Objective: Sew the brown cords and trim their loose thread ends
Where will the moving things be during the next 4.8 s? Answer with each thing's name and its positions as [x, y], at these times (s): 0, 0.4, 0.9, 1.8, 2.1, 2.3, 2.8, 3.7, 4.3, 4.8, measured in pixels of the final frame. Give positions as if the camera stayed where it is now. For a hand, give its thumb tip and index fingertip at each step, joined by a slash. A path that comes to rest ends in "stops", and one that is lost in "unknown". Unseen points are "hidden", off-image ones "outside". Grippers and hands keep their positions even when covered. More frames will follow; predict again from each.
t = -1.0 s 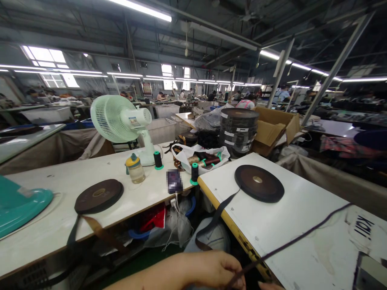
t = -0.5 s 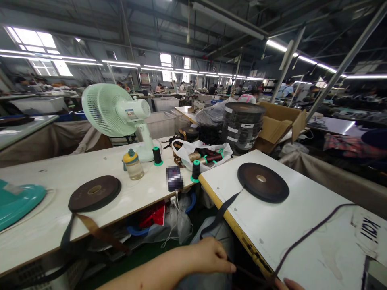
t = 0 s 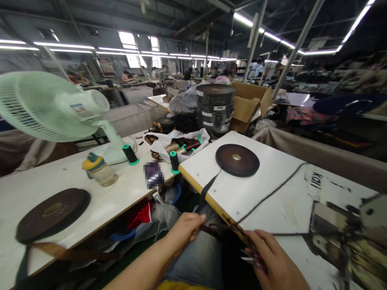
thin brown cord: [235, 225] [231, 222] [238, 219] [237, 222] [238, 221] [238, 222] [248, 215] [214, 202] [217, 220] [232, 221]
purple thread snips: hidden [234, 237] [224, 229] [214, 232] [211, 228] [211, 227] [245, 222] [264, 242] [252, 237] [229, 251]
left hand: [206, 214]/[194, 229] [204, 214]/[189, 225] [203, 217]/[187, 230] [203, 217]/[189, 233] [206, 219]/[190, 234] [204, 218]/[190, 233] [189, 240]/[190, 235] [210, 212]/[209, 216] [216, 220]/[214, 226] [222, 232]/[224, 230]

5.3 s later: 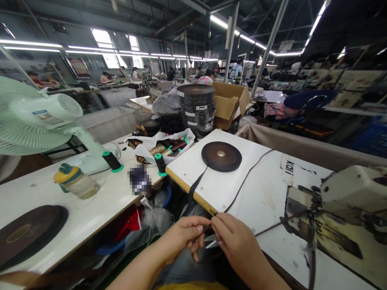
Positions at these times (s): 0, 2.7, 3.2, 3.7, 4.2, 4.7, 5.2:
thin brown cord: [225, 212] [225, 220] [230, 207] [229, 207] [242, 266] [248, 242] [241, 230]
purple thread snips: [214, 241] hidden [270, 285] [282, 288] outside [264, 268] [257, 287]
left hand: [205, 227]/[211, 225] [218, 223]/[203, 230] [225, 206]/[209, 215] [225, 202]/[206, 211] [226, 250]/[221, 259] [243, 245]/[240, 253] [242, 237]/[234, 247]

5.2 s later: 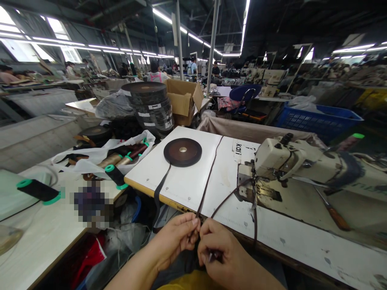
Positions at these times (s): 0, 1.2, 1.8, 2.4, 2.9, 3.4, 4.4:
thin brown cord: [199, 213] [195, 205] [193, 198] [171, 186] [164, 196] [183, 203] [210, 188]
purple thread snips: [212, 256] [223, 236] hidden hidden [226, 237] [204, 207] [227, 196]
left hand: [200, 220]/[197, 231] [196, 203]/[195, 216] [192, 203]/[183, 219] [185, 190]/[171, 206] [171, 196]/[161, 213] [176, 227]/[165, 250] [187, 236]/[188, 214]
right hand: [208, 258]/[204, 267] [208, 232]/[210, 246] unknown

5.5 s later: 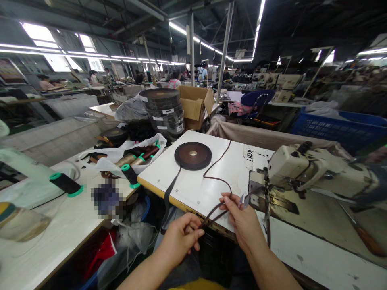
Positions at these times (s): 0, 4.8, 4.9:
thin brown cord: [216, 208] [208, 205] [212, 201]
purple thread snips: [244, 203] [212, 215] [216, 212]
left hand: [204, 230]/[199, 227] [200, 222]/[200, 219] [205, 228]/[203, 227]
right hand: [224, 196]/[223, 195] [199, 219]/[202, 223] [204, 215]/[206, 216]

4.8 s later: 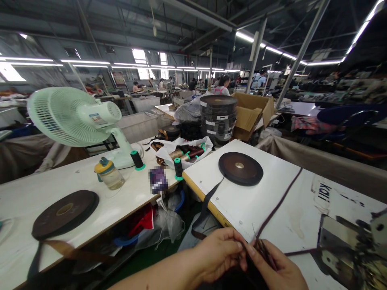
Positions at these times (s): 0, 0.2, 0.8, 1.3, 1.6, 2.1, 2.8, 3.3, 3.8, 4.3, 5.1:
thin brown cord: [259, 234] [265, 233] [255, 237] [244, 235] [244, 237] [249, 242] [248, 243] [249, 244] [250, 244] [257, 248] [242, 239]
purple thread snips: [264, 250] [269, 248] [261, 251] [266, 253] [255, 255] [254, 252] [258, 256] [257, 259] [262, 264] [272, 257] outside
left hand: [248, 249]/[244, 246] [252, 260]/[246, 256] [251, 257]/[246, 260] [242, 253]/[239, 257] [242, 253]/[239, 258] [244, 264]/[242, 265] [246, 250]/[245, 258] [248, 251]/[246, 260] [248, 251]/[246, 256] [251, 263]/[248, 262] [230, 232]/[227, 238]
right hand: [247, 246]/[246, 251] [253, 243]/[251, 245] [249, 249]/[248, 256] [268, 256]/[263, 251] [265, 264]/[261, 257] [262, 261]/[257, 257] [260, 259]/[261, 271] [259, 261]/[262, 278] [261, 263]/[263, 278] [260, 249]/[260, 260] outside

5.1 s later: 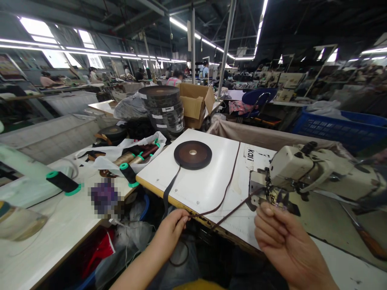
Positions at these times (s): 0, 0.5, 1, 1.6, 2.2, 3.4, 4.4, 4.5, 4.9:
thin brown cord: [200, 215] [205, 225] [212, 225] [214, 223] [200, 215] [200, 218] [198, 224] [199, 224] [202, 223]
purple thread snips: [270, 202] hidden hidden [268, 232] [255, 253] [209, 230] [225, 229] [223, 232] [215, 228]
left hand: [188, 215]/[188, 221] [177, 206]/[180, 209] [188, 224]/[185, 230] [219, 235]/[217, 233] [200, 220]/[201, 229] [198, 227]/[202, 223] [196, 223]/[201, 231] [198, 227]/[200, 232] [203, 231]/[202, 234]

